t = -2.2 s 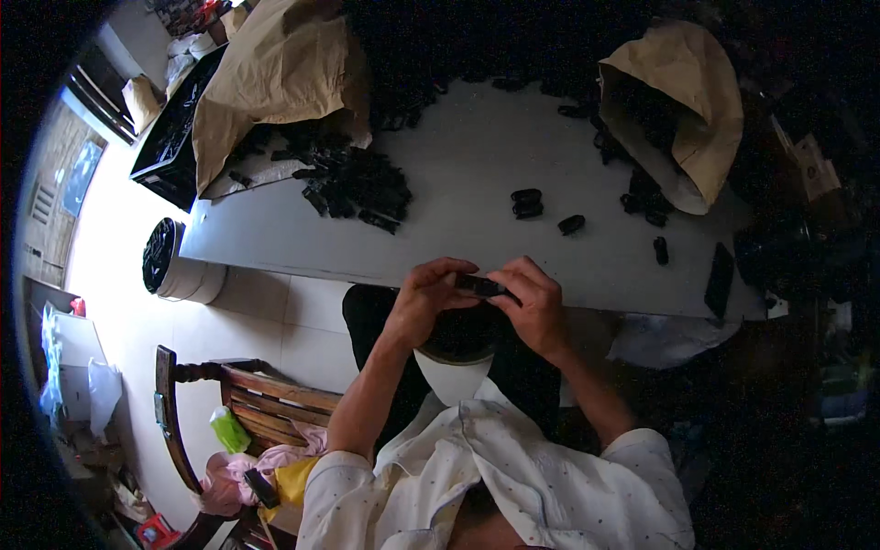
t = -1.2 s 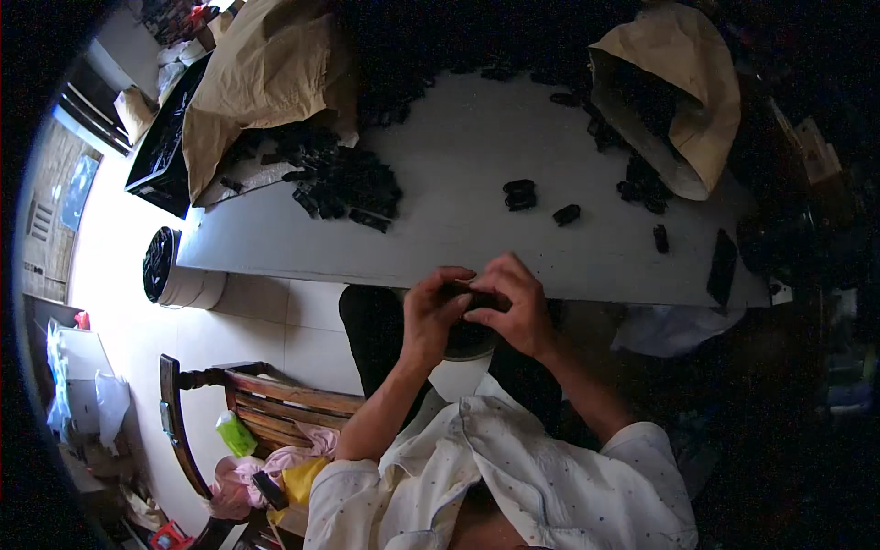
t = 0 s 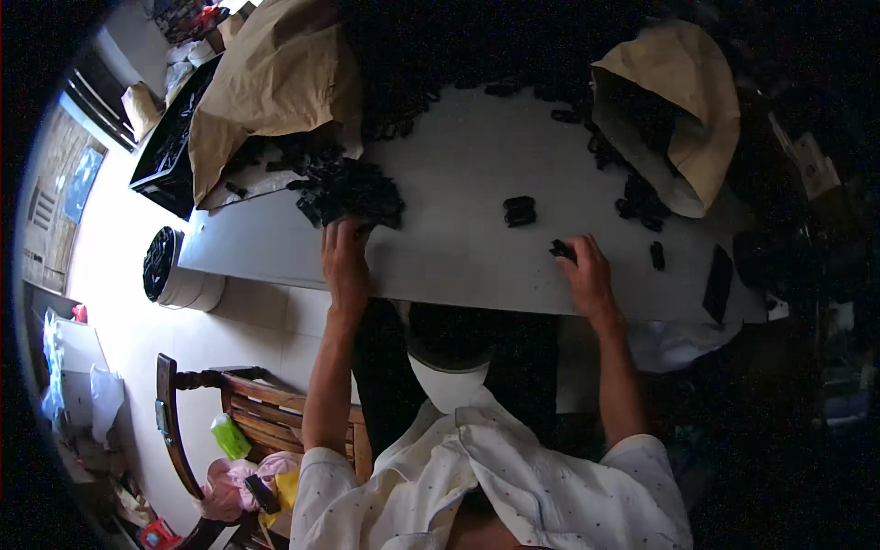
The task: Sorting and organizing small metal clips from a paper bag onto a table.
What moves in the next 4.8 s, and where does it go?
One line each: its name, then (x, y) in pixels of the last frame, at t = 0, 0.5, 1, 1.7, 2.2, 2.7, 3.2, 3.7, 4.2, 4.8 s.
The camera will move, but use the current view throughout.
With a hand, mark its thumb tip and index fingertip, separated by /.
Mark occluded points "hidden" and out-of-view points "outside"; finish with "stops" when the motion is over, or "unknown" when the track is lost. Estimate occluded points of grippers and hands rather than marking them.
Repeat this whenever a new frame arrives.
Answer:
black oval clip shell: (562, 250) (483, 284) (462, 297) hidden hidden hidden hidden hidden hidden hidden
black oval clip shell: (520, 219) (520, 219) (520, 219) (523, 219) (534, 249) (543, 239) (459, 278) (456, 291) (466, 309) hidden
black oval clip shell: (518, 203) (518, 203) (518, 203) (518, 203) (518, 203) (518, 203) (518, 203) (518, 203) (518, 203) (526, 224)
long black clip piece: (364, 227) (465, 281) hidden hidden hidden hidden hidden hidden hidden hidden
left hand: (361, 238)/(364, 224) (452, 270)/(471, 268) (472, 302)/(473, 277) (452, 323)/(463, 307) (409, 227)/(402, 209) (392, 227)/(383, 222) (463, 260)/(460, 253) (468, 280)/(473, 262) (460, 311)/(461, 299) (394, 255)/(406, 234)
right hand: (561, 260)/(568, 245) (495, 293)/(493, 271) (474, 310)/(478, 293) (536, 230)/(534, 213) (548, 254)/(547, 237) (544, 245)/(544, 229) (484, 271)/(477, 258) (481, 287)/(473, 269) (470, 314)/(480, 296) (535, 232)/(532, 217)

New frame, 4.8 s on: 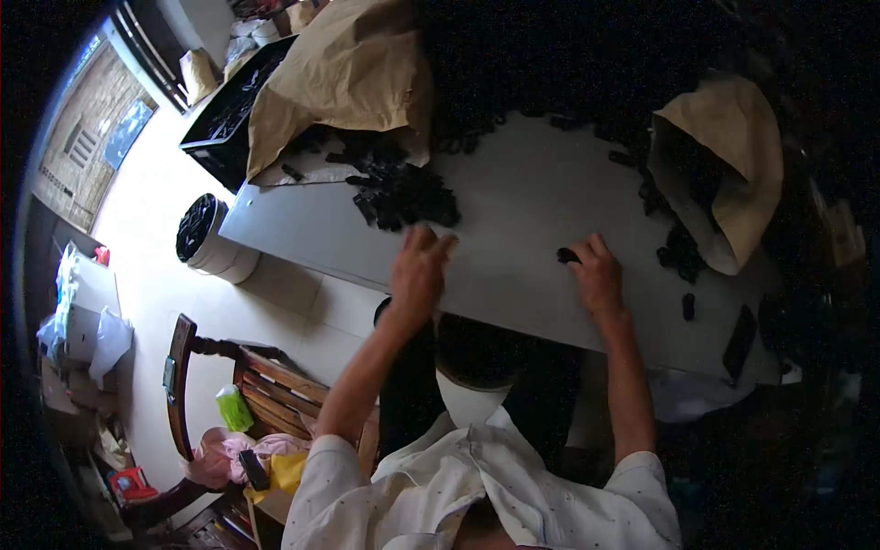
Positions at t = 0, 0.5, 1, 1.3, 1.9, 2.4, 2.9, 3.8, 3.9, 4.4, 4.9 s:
black oval clip shell: (568, 256) (572, 272) (521, 286) (516, 291) hidden hidden hidden hidden hidden hidden hidden
long black clip piece: hidden (456, 231) (507, 281) (506, 290) hidden hidden hidden hidden hidden hidden hidden
left hand: (439, 265)/(454, 247) (456, 240)/(459, 225) (503, 273)/(510, 270) (514, 294)/(520, 285) (483, 354)/(485, 346) (507, 377)/(519, 370) (526, 349)/(543, 341) (516, 326)/(533, 317) (523, 325)/(531, 319) (536, 308)/(546, 304) (549, 300)/(555, 296)
right hand: (575, 264)/(574, 250) (573, 282)/(579, 263) (533, 299)/(535, 281) (524, 308)/(527, 293) (564, 330)/(573, 315) (671, 284)/(681, 266) (645, 260)/(651, 241) (675, 181)/(693, 162) (680, 177)/(694, 158) (662, 188)/(666, 170) (599, 203)/(603, 178)

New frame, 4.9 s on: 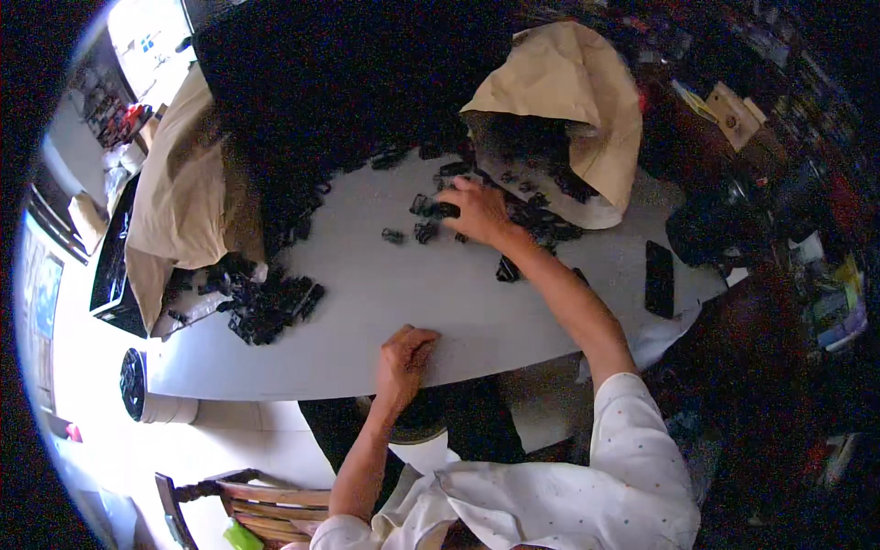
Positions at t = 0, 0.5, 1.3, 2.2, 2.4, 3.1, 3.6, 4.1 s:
black oval clip shell: (580, 278) (580, 278) (580, 278) (579, 281) (574, 275) (496, 364) (427, 352) (410, 332)
small metal clip frame: hidden (385, 287) (374, 299) (405, 332) (407, 332) (406, 329) (406, 329) (397, 330)
small metal clip frame: hidden (470, 284) (458, 301) (456, 309) stops
left hand: (431, 345)/(435, 337) (358, 281)/(361, 260) (368, 306)/(377, 290) (404, 332)/(407, 320) (401, 328)/(401, 317) (473, 356)/(475, 349) (414, 351)/(414, 335) (404, 338)/(404, 318)
right hand: (447, 224)/(442, 198) (494, 229)/(489, 215) (463, 313)/(462, 293) (581, 287)/(589, 268) (565, 286)/(575, 266) (496, 375)/(488, 351) (444, 361)/(440, 341) (435, 345)/(429, 322)

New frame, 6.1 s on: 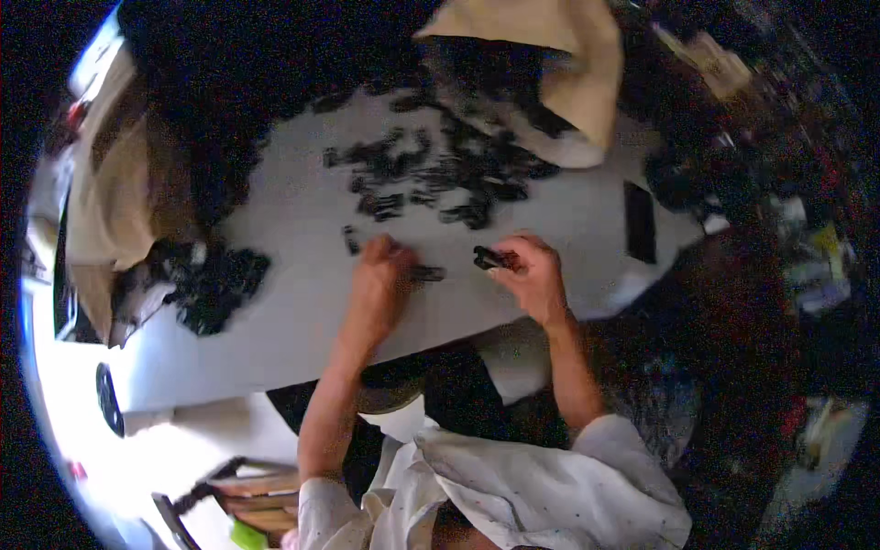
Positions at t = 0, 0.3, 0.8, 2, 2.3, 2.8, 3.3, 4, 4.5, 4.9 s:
black oval clip shell: (491, 257) (568, 304) hidden hidden hidden hidden hidden hidden hidden hidden
small metal clip frame: hidden hidden hidden (450, 228) (445, 254) stops
black oval clip shell: hidden hidden hidden hidden hidden (510, 201) (547, 194) (538, 228) (454, 291) (420, 286)
black oval clip shell: hidden hidden hidden hidden hidden hidden hidden (369, 266) (343, 308) (344, 318)
left hand: (407, 280)/(410, 260) (378, 271)/(386, 243) (355, 277)/(362, 254) (416, 289)/(426, 268) (416, 287)/(427, 270) (471, 219)/(467, 197) (453, 191)/(457, 182) (369, 272)/(367, 250) (356, 315)/(349, 292) (359, 322)/(352, 302)
right hand: (496, 273)/(497, 253) (567, 314)/(563, 308) (625, 259)/(620, 254) (468, 217)/(452, 211) (491, 207)/(489, 196) (501, 206)/(500, 190) (539, 200)/(531, 178) (544, 237)/(535, 218) (462, 293)/(465, 267) (444, 295)/(446, 274)

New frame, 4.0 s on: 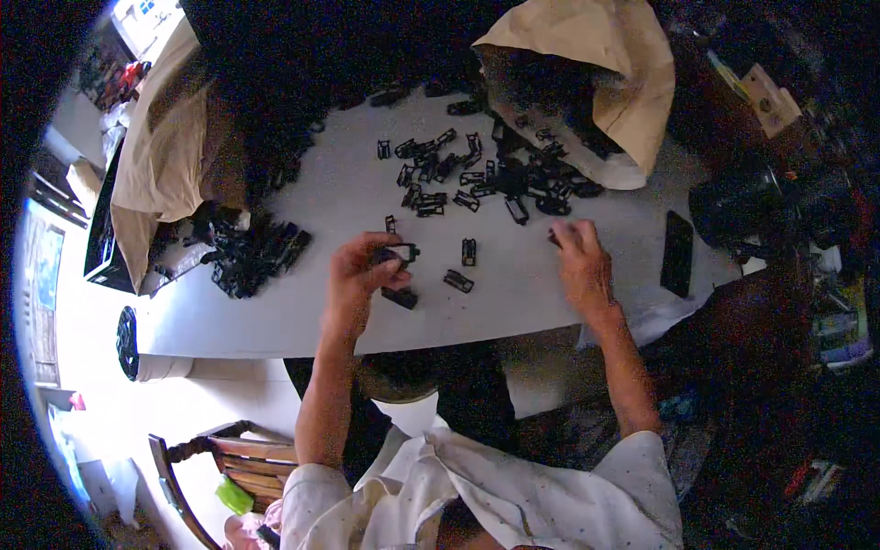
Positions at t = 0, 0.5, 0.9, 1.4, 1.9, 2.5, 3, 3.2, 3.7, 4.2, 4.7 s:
black oval clip shell: (555, 236) (467, 282) (438, 276) (428, 279) (405, 273) (405, 273) (405, 273) (405, 273) (405, 273) (405, 273) hidden
black oval clip shell: (395, 254) (366, 291) (366, 300) (369, 303) (402, 298) hidden hidden hidden hidden hidden hidden
black oval clip shell: hidden hidden hidden hidden hidden (488, 249) (473, 247) (454, 251) (451, 260) (471, 244) (443, 258)
left hand: (394, 259)/(395, 239) (377, 298)/(374, 276) (379, 305)/(376, 286) (383, 310)/(378, 289) (409, 311)/(403, 290) (419, 316)/(429, 281) (434, 319)/(442, 298) (433, 312)/(442, 293) (420, 312)/(427, 296) (408, 314)/(419, 294) (408, 324)/(425, 293)
right hand: (565, 248)/(558, 229) (479, 291)/(484, 267) (462, 292)/(466, 271) (456, 294)/(456, 276) (441, 309)/(445, 290) (480, 260)/(498, 237) (471, 261)/(484, 239) (461, 261)/(467, 241) (459, 269)/(457, 249) (478, 253)/(479, 232) (459, 265)/(456, 248)

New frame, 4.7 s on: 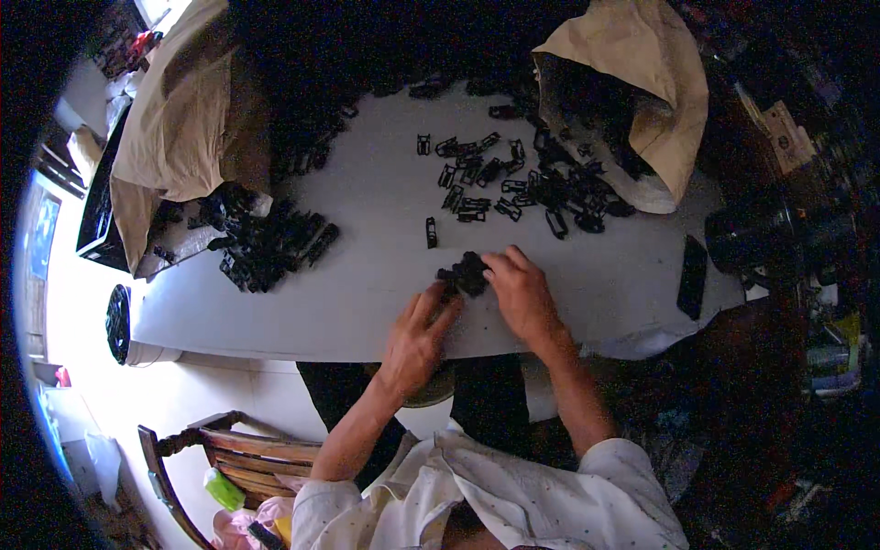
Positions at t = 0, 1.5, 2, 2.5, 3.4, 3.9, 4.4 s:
black oval clip shell: hidden (543, 236) (533, 252) (527, 259) (521, 254) (515, 257) (488, 267)
left hand: (435, 330)/(457, 300) (516, 255)/(524, 235) (518, 251)/(521, 241) (459, 237)/(465, 222) (454, 271)/(465, 255) (460, 268)/(469, 248) (406, 243)/(425, 226)
right hand: (490, 273)/(489, 255) (546, 249)/(541, 220) (539, 263)/(541, 237) (536, 270)/(542, 249) (528, 268)/(534, 248) (528, 269)/(533, 254) (520, 266)/(522, 249)

